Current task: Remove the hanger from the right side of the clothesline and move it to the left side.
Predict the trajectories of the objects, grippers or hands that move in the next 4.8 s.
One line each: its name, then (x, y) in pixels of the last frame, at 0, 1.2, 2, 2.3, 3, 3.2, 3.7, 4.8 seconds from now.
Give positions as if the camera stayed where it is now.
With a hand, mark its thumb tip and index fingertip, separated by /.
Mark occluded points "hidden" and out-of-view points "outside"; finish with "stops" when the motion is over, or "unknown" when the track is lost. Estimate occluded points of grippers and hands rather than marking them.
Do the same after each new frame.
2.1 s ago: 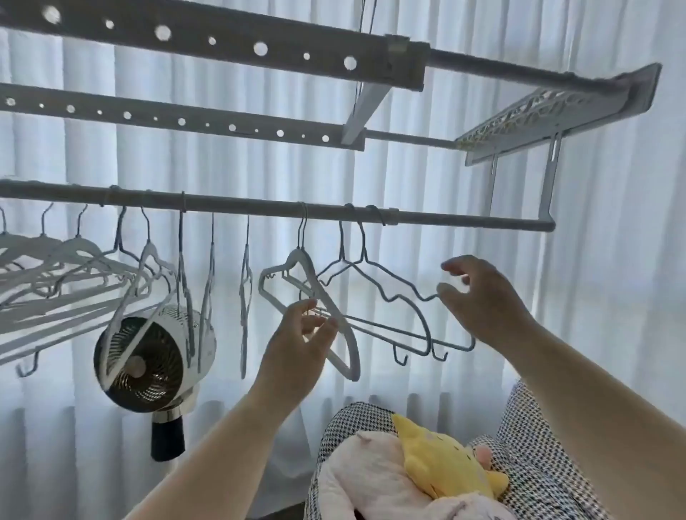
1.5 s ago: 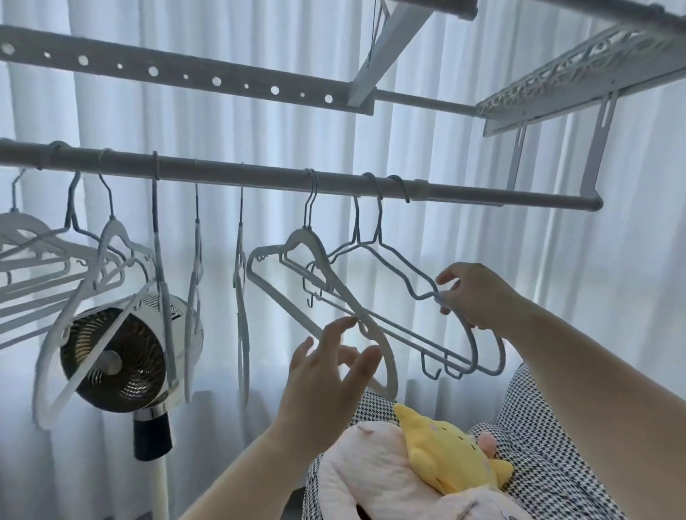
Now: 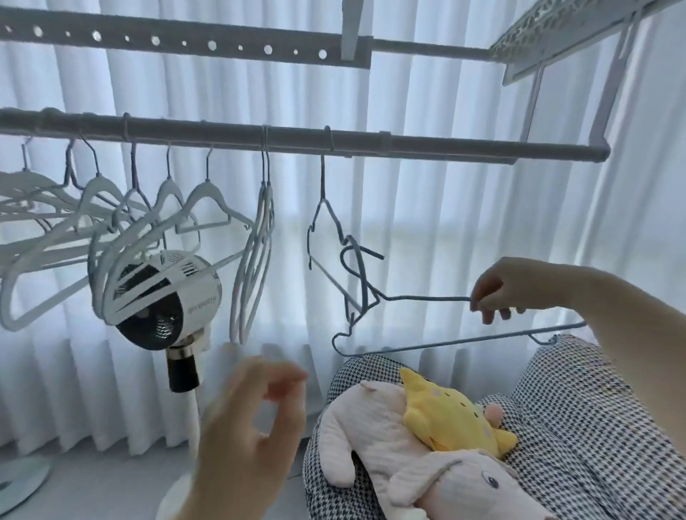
gray wire hanger: (439, 316) (477, 317) (379, 231) (374, 228) (414, 228) (403, 226) (373, 249) (377, 254)
gray wire hanger: (338, 257) (338, 257) (338, 257) (338, 257) (316, 243) (298, 247) (282, 238) (303, 219)
left hand: (314, 380)/(316, 383) (449, 295)/(478, 305) (366, 197)/(380, 204) (368, 199)/(380, 205) (354, 210)/(364, 231) (340, 242)/(345, 239) (286, 252)/(276, 214) (268, 205)/(280, 227)
right hand: (477, 307)/(473, 314) (506, 250)/(477, 226) (412, 159)/(402, 125) (400, 135)/(393, 128) (377, 174)/(372, 184) (373, 166)/(363, 170) (370, 191)/(366, 203) (371, 161)/(372, 122)

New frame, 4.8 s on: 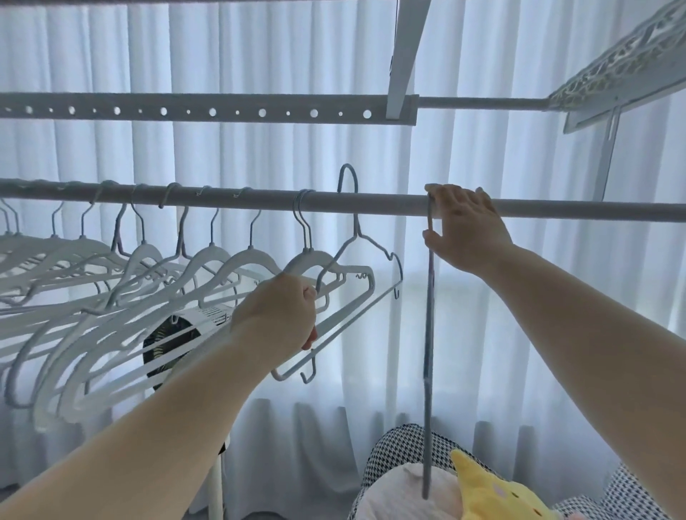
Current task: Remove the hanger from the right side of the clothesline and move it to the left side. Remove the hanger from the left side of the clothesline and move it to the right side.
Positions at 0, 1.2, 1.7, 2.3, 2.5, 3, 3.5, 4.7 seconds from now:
gray wire hanger: (345, 289) outside hidden hidden hidden (308, 513) (354, 336) (398, 344)
left hand: (307, 281)/(319, 304) outside unknown
right hand: (425, 226)/(424, 183) (353, 398)/(353, 423) unknown

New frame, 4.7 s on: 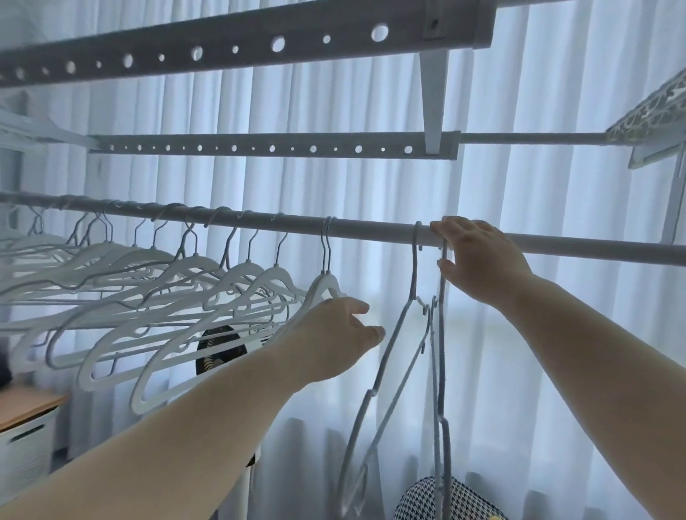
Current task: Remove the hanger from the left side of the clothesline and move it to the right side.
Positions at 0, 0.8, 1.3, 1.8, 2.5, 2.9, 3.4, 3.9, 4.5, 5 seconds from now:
white plastic hanger: (322, 300) (322, 300) (322, 300) (322, 300) (328, 338) (324, 341) (373, 357) stops
white plastic hanger: (313, 298) (313, 298) (293, 343) (269, 340) (345, 355) stops
white plastic hanger: (241, 319) (241, 319) (241, 319) (241, 319) (241, 319) (241, 319) (241, 319) (241, 319) (255, 325) (267, 334)
left hand: (382, 317)/(372, 298) (311, 333)/(298, 312) (281, 333)/(286, 342) (259, 319)/(265, 317) (309, 362)/(306, 357) (284, 331)/(292, 331) (182, 302)/(198, 281) (186, 308)/(196, 317) (208, 304)/(228, 297) (234, 290)/(243, 294)
right hand: (440, 252)/(430, 215) (374, 247)/(383, 215) (332, 244)/(320, 206) (334, 245)/(329, 217) (343, 249)/(342, 216) (352, 249)/(351, 213) (279, 230)/(281, 199) (281, 232)/(288, 213) (327, 236)/(326, 217) (332, 237)/(320, 212)

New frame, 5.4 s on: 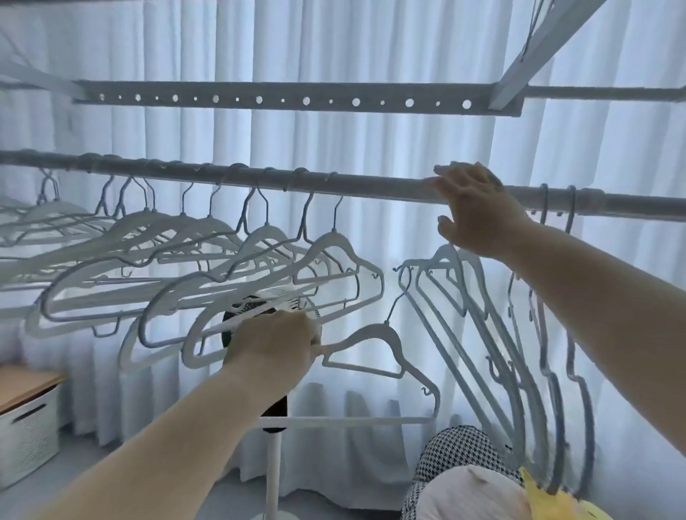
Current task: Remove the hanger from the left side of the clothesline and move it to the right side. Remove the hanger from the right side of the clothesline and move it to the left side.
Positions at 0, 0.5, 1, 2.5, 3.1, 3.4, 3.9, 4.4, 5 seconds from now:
white plastic hanger: (348, 381) (318, 495) outside (346, 381) (357, 297) (370, 298) (419, 323) stops
white plastic hanger: (305, 284) (305, 284) (305, 284) (305, 284) (305, 284) (305, 284) (317, 280) (321, 281) (332, 315)
left hand: (319, 327)/(317, 339) (216, 453)/(224, 457) unknown
right hand: (439, 212)/(422, 174) (360, 332)/(374, 358) outside (454, 211)/(448, 206) (429, 192)/(431, 187) (427, 196)/(425, 186) (384, 198)/(387, 165) (411, 196)/(404, 177) (413, 198)/(401, 172)

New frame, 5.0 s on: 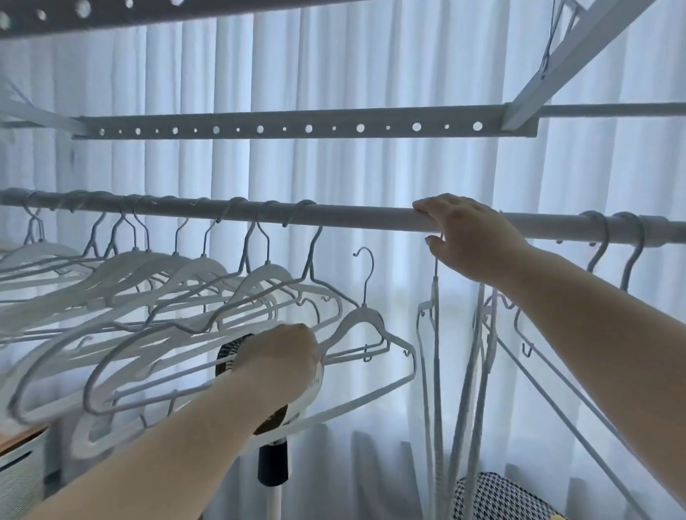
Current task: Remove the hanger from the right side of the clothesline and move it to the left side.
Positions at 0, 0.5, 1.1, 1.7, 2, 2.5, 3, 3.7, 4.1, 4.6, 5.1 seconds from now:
white plastic hanger: (338, 365) (263, 464) outside hidden hidden outside (318, 372) (342, 345) (343, 359) (395, 370) (395, 370)
gray wire hanger: (263, 327) (263, 327) (263, 327) (263, 327) (263, 327) (263, 327) (263, 327) (263, 327) (263, 327) (263, 327) (236, 330)
left hand: (314, 340)/(307, 355) (212, 444)/(204, 494) unknown
right hand: (427, 230)/(412, 200) (340, 263)/(317, 220) unknown

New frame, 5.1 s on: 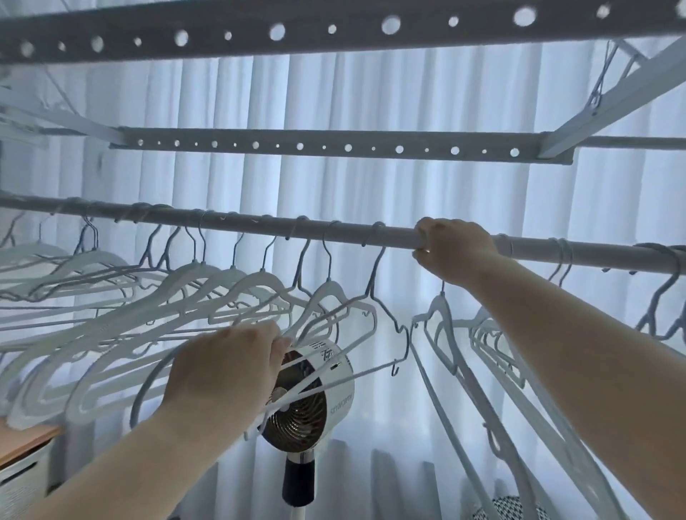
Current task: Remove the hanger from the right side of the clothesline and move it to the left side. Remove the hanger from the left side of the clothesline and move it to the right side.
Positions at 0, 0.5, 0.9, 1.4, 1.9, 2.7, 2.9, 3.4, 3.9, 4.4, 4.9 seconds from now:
gray wire hanger: (316, 348) (342, 328) (350, 386) hidden hidden hidden hidden hidden outside (490, 372) (422, 369)
left hand: (293, 322)/(281, 346) (329, 289)/(324, 307) (317, 331)/(320, 361) (218, 426)/(236, 475) unknown
right hand: (416, 241)/(420, 233) (426, 248)/(426, 238) (424, 258)/(422, 217) (384, 308)/(355, 274) (301, 500)/(323, 507) unknown

